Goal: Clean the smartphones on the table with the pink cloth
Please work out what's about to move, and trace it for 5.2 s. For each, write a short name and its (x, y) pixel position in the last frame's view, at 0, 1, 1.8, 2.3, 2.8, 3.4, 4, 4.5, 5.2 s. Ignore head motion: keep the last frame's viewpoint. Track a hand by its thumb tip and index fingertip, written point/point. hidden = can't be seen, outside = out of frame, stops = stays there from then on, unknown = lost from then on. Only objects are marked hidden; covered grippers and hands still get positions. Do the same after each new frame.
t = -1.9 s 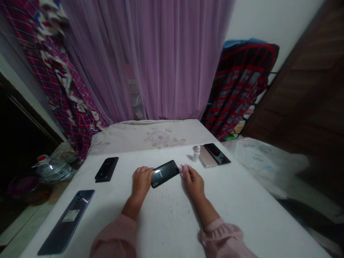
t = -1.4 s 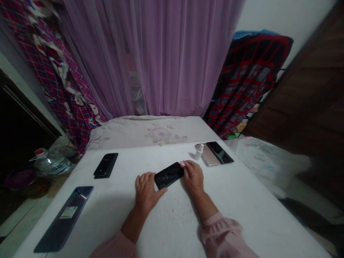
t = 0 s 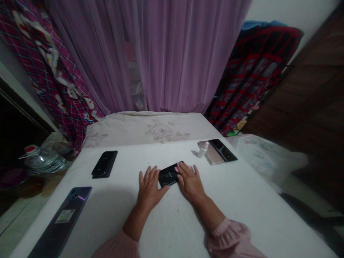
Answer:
small pink cloth: (178, 168) (180, 165) (181, 173) (174, 169) (172, 168) (185, 173) (181, 167) (175, 173) (179, 165)
right hand: (179, 175)/(175, 167) (180, 173)/(178, 163) (181, 184)/(179, 172) (175, 178)/(173, 167) (172, 175)/(169, 165) (184, 184)/(182, 171) (181, 175)/(179, 165) (176, 184)/(172, 171) (181, 173)/(176, 166)

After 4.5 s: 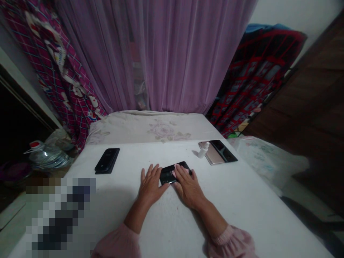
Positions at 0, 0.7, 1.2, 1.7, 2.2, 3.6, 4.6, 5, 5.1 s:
small pink cloth: (175, 172) (180, 164) (182, 186) (193, 174) (184, 168) (178, 169) (189, 177) (184, 169) (182, 166)
left hand: (166, 182)/(162, 169) (165, 183)/(162, 169) (159, 168)/(159, 165) (175, 190)/(165, 171) (168, 186)/(166, 170) (170, 186)/(163, 170) unknown
right hand: (176, 183)/(173, 169) (181, 172)/(177, 165) (184, 186)/(178, 183) (199, 174)/(195, 168) (188, 166)/(183, 162) (179, 170)/(176, 165) (187, 185)/(189, 172) unknown

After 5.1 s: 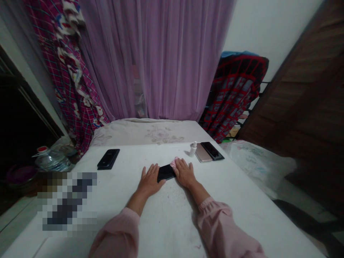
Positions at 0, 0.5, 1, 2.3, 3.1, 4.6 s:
black smartphone: (167, 172) (168, 172) (168, 172) (168, 173) (169, 172) (167, 179)
small pink cloth: (174, 163) (177, 168) (178, 172) (176, 167) (168, 170) (178, 169)
right hand: (174, 167)/(175, 160) (177, 172)/(177, 164) (178, 180)/(179, 169) (175, 174)/(175, 164) (167, 179)/(168, 166) (180, 169)/(176, 167)

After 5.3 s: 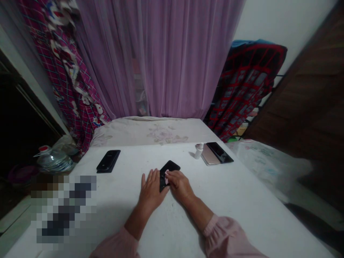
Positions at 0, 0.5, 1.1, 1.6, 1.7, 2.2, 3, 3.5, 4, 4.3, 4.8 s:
small pink cloth: (167, 177) (184, 167) (163, 173) (179, 168) (180, 170) (183, 173) (182, 171) (166, 173) (168, 174) (177, 172) (162, 174)
right hand: (170, 177)/(164, 174) (185, 168)/(182, 164) (164, 172)/(160, 170) (182, 167)/(178, 166) (182, 170)/(179, 169) (185, 174)/(180, 172) (183, 172)/(179, 170) (168, 174)/(162, 170) (171, 179)/(166, 171) (180, 176)/(174, 170) (165, 174)/(161, 170)

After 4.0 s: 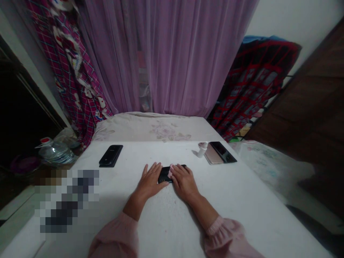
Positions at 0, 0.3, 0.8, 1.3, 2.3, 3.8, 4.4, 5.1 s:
small pink cloth: (171, 171) (180, 170) (165, 171) (185, 170) (191, 167) (167, 167) (180, 166) (174, 167)
right hand: (174, 176)/(169, 168) (183, 174)/(177, 168) (168, 171)/(164, 167) (187, 174)/(183, 169) (192, 168)/(191, 167) (168, 168)/(166, 166) (183, 169)/(179, 166) (184, 171)/(180, 167)

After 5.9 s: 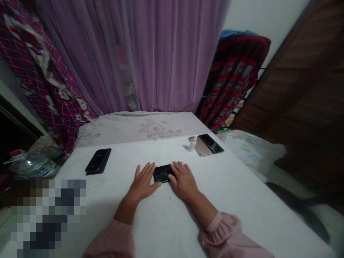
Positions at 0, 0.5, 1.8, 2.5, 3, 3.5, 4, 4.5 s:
small pink cloth: hidden hidden hidden (175, 159) (171, 170) (171, 169) (175, 160) (179, 160)
right hand: (169, 176)/(170, 165) (169, 171)/(169, 161) (176, 168)/(175, 160) (173, 167)/(174, 158) (170, 188)/(168, 171) (158, 184)/(159, 167) (170, 170)/(173, 159) (175, 174)/(175, 162)

